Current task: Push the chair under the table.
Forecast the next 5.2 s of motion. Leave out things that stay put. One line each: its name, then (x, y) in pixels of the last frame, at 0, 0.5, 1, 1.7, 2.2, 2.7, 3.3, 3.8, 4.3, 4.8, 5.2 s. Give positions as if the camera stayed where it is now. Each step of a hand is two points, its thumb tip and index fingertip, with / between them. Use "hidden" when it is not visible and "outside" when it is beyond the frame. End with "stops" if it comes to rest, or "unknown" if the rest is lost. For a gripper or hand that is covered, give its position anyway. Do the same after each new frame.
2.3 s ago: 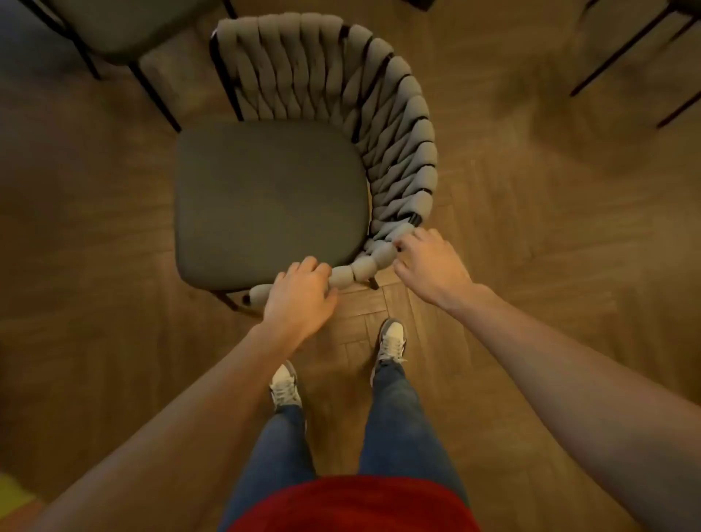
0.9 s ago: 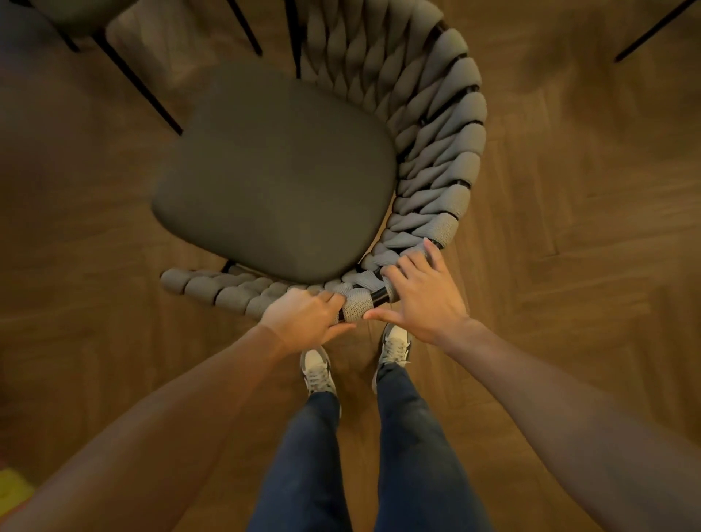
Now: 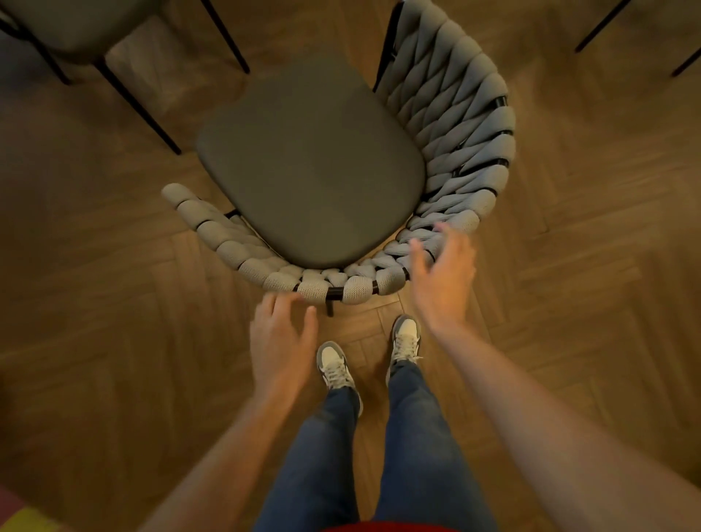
woven chair with olive seat: (334, 176) (351, 175) (359, 164) (347, 149) (354, 86) (357, 6) outside outside outside outside outside
left hand: (311, 306)/(303, 297) (358, 270)/(355, 284) (348, 273)/(341, 286) (268, 217)/(251, 236) (260, 133)/(248, 149) (262, 41)/(248, 66) outside (326, 29)/(320, 21) outside outside outside
right hand: (414, 239)/(435, 225) (471, 181)/(490, 188) (466, 192)/(479, 189) (416, 236)/(428, 243) (398, 188)/(402, 198) (395, 102)/(399, 110) outside (337, 22)/(355, 30) outside outside outside

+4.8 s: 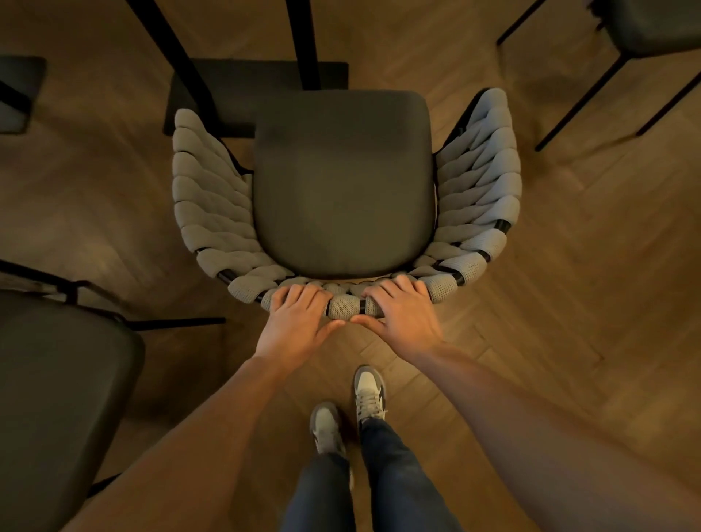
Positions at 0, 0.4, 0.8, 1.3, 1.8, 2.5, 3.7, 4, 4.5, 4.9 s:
woven chair with olive seat: (345, 200) (344, 170) (347, 155) (350, 150) (357, 169) stops
woven chair with olive seat: (46, 400) (46, 400) (46, 400) (46, 400) (46, 400) (46, 400) (46, 400) (46, 400) (37, 371) (42, 377)
left hand: (340, 315)/(324, 297) (329, 266)/(316, 253) (329, 234)/(318, 219) (338, 223)/(328, 206) (269, 278)/(270, 261) outside outside outside outside outside
right hand: (353, 311)/(367, 294) (339, 263)/(356, 252) (338, 230)/(354, 220) (347, 220)/(361, 206) (302, 277)/(301, 253) (21, 529)/(31, 507) outside outside outside outside

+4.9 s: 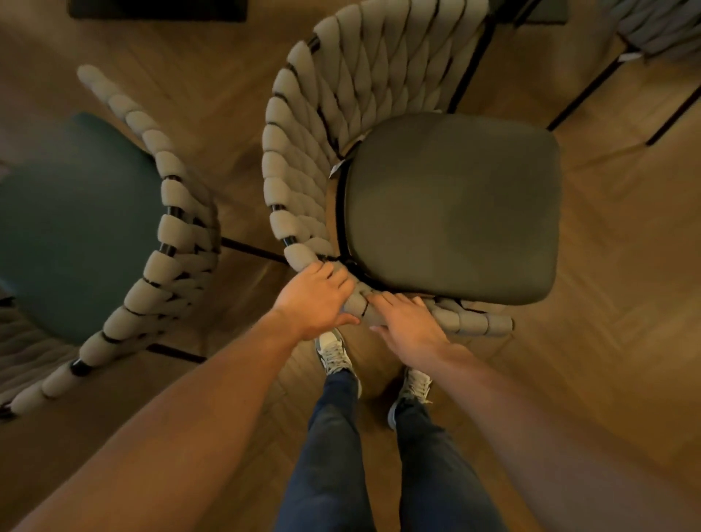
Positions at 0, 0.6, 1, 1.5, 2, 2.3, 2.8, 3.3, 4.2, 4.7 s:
woven chair with olive seat: (427, 197) (477, 201) (498, 206) (500, 212) (495, 209) (485, 189) (460, 158) (466, 155) (465, 88) (470, 41)
left hand: (364, 318)/(350, 282) (531, 359)/(498, 327) (567, 352)/(544, 332) (373, 213)/(351, 217) (375, 181)/(354, 182) (372, 188)/(351, 190) (392, 206)/(378, 221) (477, 267)/(458, 242) (491, 159)/(469, 147) (508, 82)/(484, 79)
right hand: (370, 319)/(365, 289) (547, 356)/(520, 324) (591, 358)/(605, 325) (515, 335)/(514, 353) (510, 332)/(508, 342) (536, 304)/(540, 319) (589, 236)/(587, 247) (502, 271)/(503, 253) (515, 161)/(517, 151) (535, 72)/(527, 72)

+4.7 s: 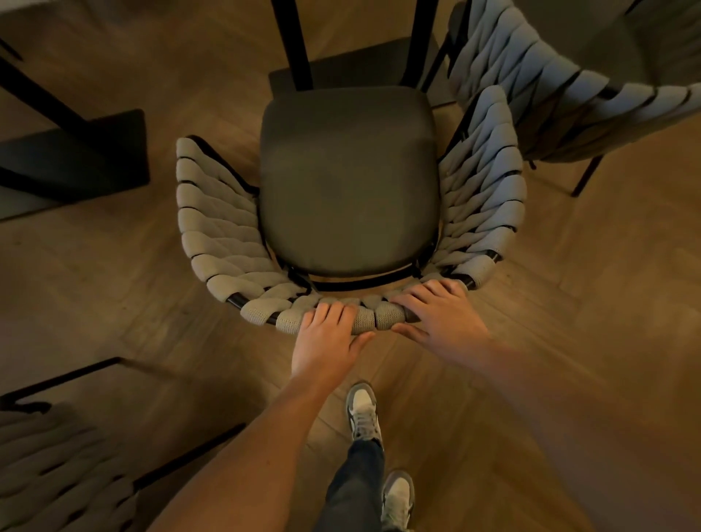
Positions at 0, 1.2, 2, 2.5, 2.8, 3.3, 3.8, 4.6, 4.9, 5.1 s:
woven chair with olive seat: (350, 197) (330, 134) (334, 135) (307, 151) stops
woven chair with green seat: (55, 472) (55, 472) (55, 472) (55, 472) (55, 472) (55, 472) (55, 472) outside outside outside
left hand: (369, 328)/(349, 312) (371, 200)/(350, 192) (383, 198)/(362, 187) (292, 267)/(288, 259) (195, 411)/(201, 404) outside outside outside outside outside
right hand: (391, 321)/(391, 296) (391, 189)/(386, 174) (399, 187)/(394, 169) (309, 245)/(302, 222) (201, 394)/(192, 370) outside outside outside outside outside

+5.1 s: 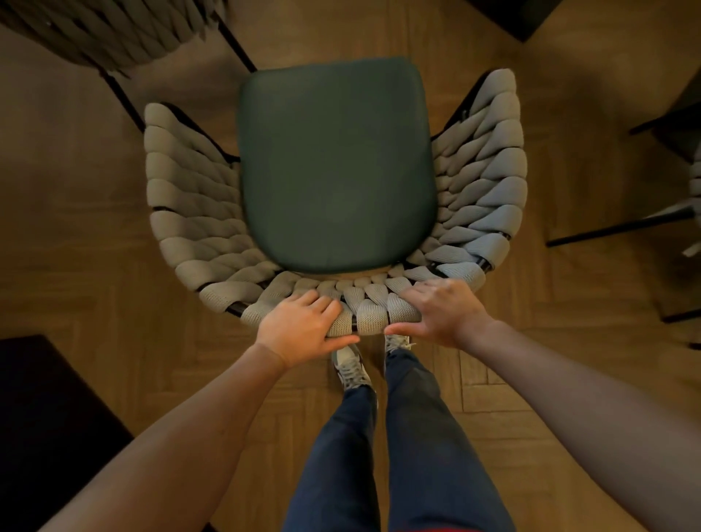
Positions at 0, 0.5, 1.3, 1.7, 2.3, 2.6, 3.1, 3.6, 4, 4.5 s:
woven chair with green seat: (340, 182) (392, 141) (452, 54) outside outside outside (478, 1) outside outside (513, 3)
left hand: (357, 334)/(333, 309) (374, 274)/(358, 249) (402, 160)/(392, 141) (407, 100)/(395, 87) outside (370, 5)/(348, 30) outside/(359, 5) outside outside outside
right hand: (385, 325)/(410, 301) (409, 271)/(428, 255) (436, 163)/(456, 161) (438, 98)/(458, 110) (526, 70)/(549, 99) (499, 91)/(500, 130) (531, 58)/(519, 103) (551, 33)/(537, 89) outside/(558, 56) outside/(565, 62)

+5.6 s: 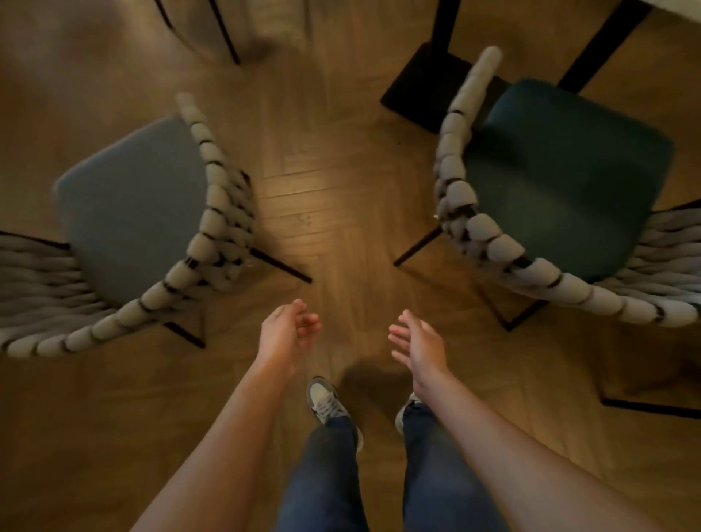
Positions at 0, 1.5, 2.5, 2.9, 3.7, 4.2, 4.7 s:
woven chair with gray seat: (131, 225) (61, 215) (128, 196) (165, 179) (105, 169) (133, 173) (147, 127)
left hand: (299, 303)/(309, 307) (38, 327)/(64, 353) (79, 269)/(79, 271) (103, 230)/(102, 234) (106, 260)/(117, 245) (132, 279)/(136, 259) (133, 237)/(139, 220)
right hand: (405, 314)/(398, 318) (187, 247)/(208, 254) (229, 285)/(248, 289) (237, 281)/(263, 291) (139, 288)/(173, 283) (147, 284)/(186, 281) (150, 241)/(186, 241)

